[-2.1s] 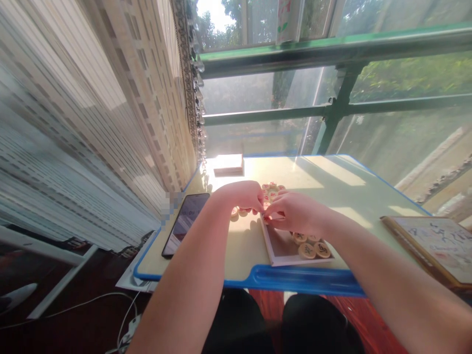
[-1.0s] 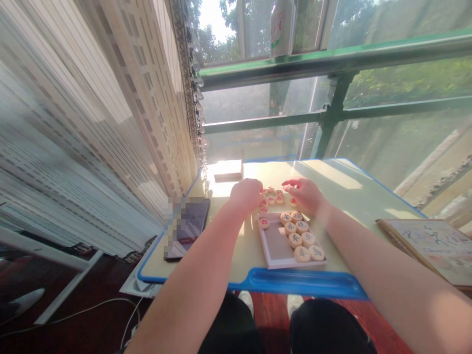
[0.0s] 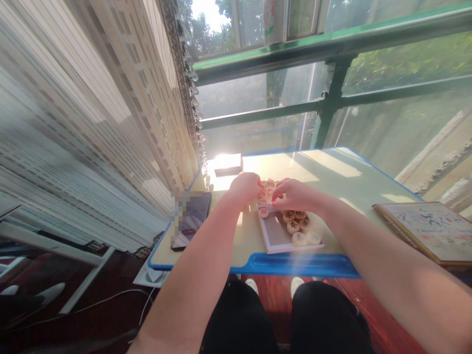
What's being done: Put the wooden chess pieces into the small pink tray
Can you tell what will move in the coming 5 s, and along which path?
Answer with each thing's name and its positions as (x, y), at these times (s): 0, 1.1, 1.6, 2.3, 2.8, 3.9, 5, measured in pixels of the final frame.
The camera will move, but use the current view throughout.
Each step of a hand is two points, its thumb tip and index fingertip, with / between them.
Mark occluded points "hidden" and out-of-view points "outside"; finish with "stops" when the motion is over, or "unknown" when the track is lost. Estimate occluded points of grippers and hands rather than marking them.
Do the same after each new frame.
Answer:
round wooden chess piece with red character: hidden (263, 184) (265, 185) (265, 186) (266, 186) (265, 199) (268, 214)
left hand: (260, 189)/(260, 189) (262, 185)/(261, 185) (264, 186)/(264, 189) (268, 189)/(266, 185) (268, 188)/(268, 187) (261, 198)/(263, 200) (263, 214)/(259, 210)
right hand: (274, 203)/(276, 208) (277, 198)/(272, 203) (278, 195)/(272, 200) (272, 196)/(270, 195) (271, 191)/(267, 188) (267, 206)/(269, 204) (269, 217)/(268, 216)

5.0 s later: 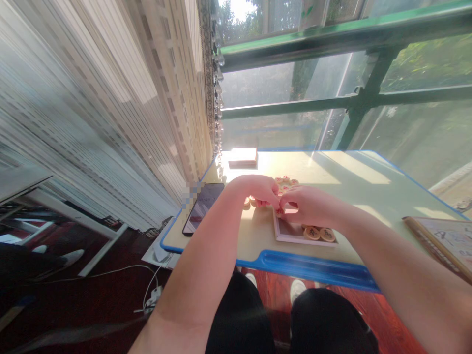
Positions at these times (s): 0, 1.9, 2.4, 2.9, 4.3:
left hand: (277, 210)/(272, 206) (275, 159)/(267, 175) (272, 151)/(268, 175) (270, 151)/(274, 173) (261, 186)/(250, 183)
right hand: (283, 215)/(281, 214) (302, 179)/(298, 184) (307, 184)/(300, 181) (304, 182)/(303, 185) (303, 185)/(298, 186)

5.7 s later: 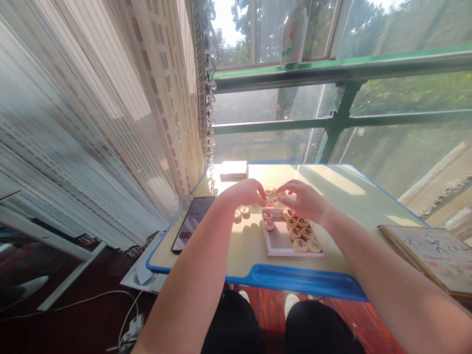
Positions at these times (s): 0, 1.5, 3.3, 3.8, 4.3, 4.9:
round wooden chess piece with red character: (265, 200) (268, 207) (269, 213) stops
left hand: (264, 206)/(264, 202) (266, 214)/(261, 212) unknown
right hand: (280, 197)/(276, 195) (273, 210)/(268, 210) (271, 215)/(269, 216) stops

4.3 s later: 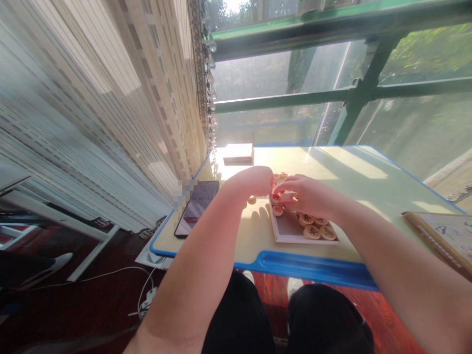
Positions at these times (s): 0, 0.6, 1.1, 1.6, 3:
left hand: (266, 198)/(266, 198) (267, 196)/(266, 197) (265, 196)/(267, 197) (262, 196)/(265, 196) (263, 183)/(269, 176)
right hand: (282, 201)/(276, 201) (280, 200)/(275, 200) (279, 198)/(274, 198) (281, 198)/(276, 195) (298, 180)/(291, 179)

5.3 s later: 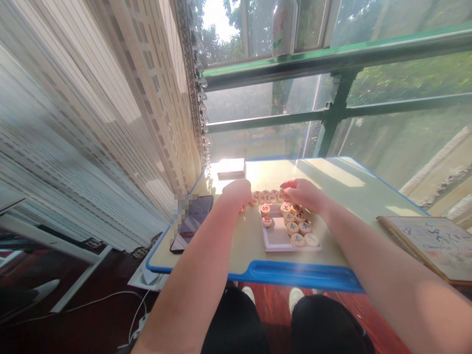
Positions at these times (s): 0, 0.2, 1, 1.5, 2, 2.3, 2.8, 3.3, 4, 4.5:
round wooden chess piece with red character: hidden hidden hidden hidden hidden hidden (265, 192) (271, 188) (273, 188) (274, 192)
left hand: (250, 202)/(252, 198) (248, 198)/(248, 196) (261, 199)/(259, 201) (260, 201)/(262, 201) (262, 201)/(264, 199) (263, 201)/(262, 198) (266, 192)/(264, 189) (275, 190)/(271, 187) (277, 189)/(275, 187) (274, 195)/(268, 195)
right hand: (286, 193)/(280, 189) (287, 193)/(281, 189) (285, 192)/(279, 189) (286, 192)/(280, 190) (285, 193)/(279, 190) (284, 192)/(279, 190) (280, 190)/(275, 187) (275, 186)/(275, 186) (276, 184)/(276, 183) (284, 186)/(277, 187)

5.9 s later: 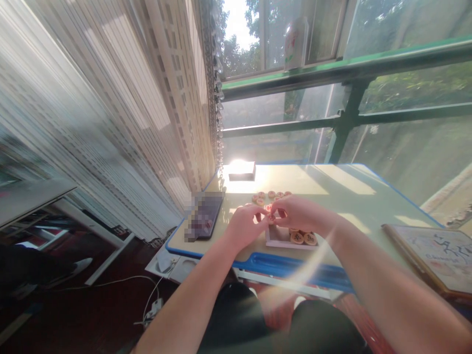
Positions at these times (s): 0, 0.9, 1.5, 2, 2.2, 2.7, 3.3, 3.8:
left hand: (267, 220)/(269, 218) (262, 219)/(269, 217) (260, 218)/(268, 215) (259, 217)/(267, 215) (258, 207)/(267, 202) (265, 191)/(273, 192) (263, 196)/(275, 194) (259, 194)/(270, 193)
right hand: (274, 222)/(274, 219) (276, 220)/(271, 220) (274, 217)/(276, 219) (297, 197)/(293, 198) (297, 199)/(291, 200) (286, 197)/(287, 198) (287, 200)/(285, 199) (287, 201)/(286, 201)

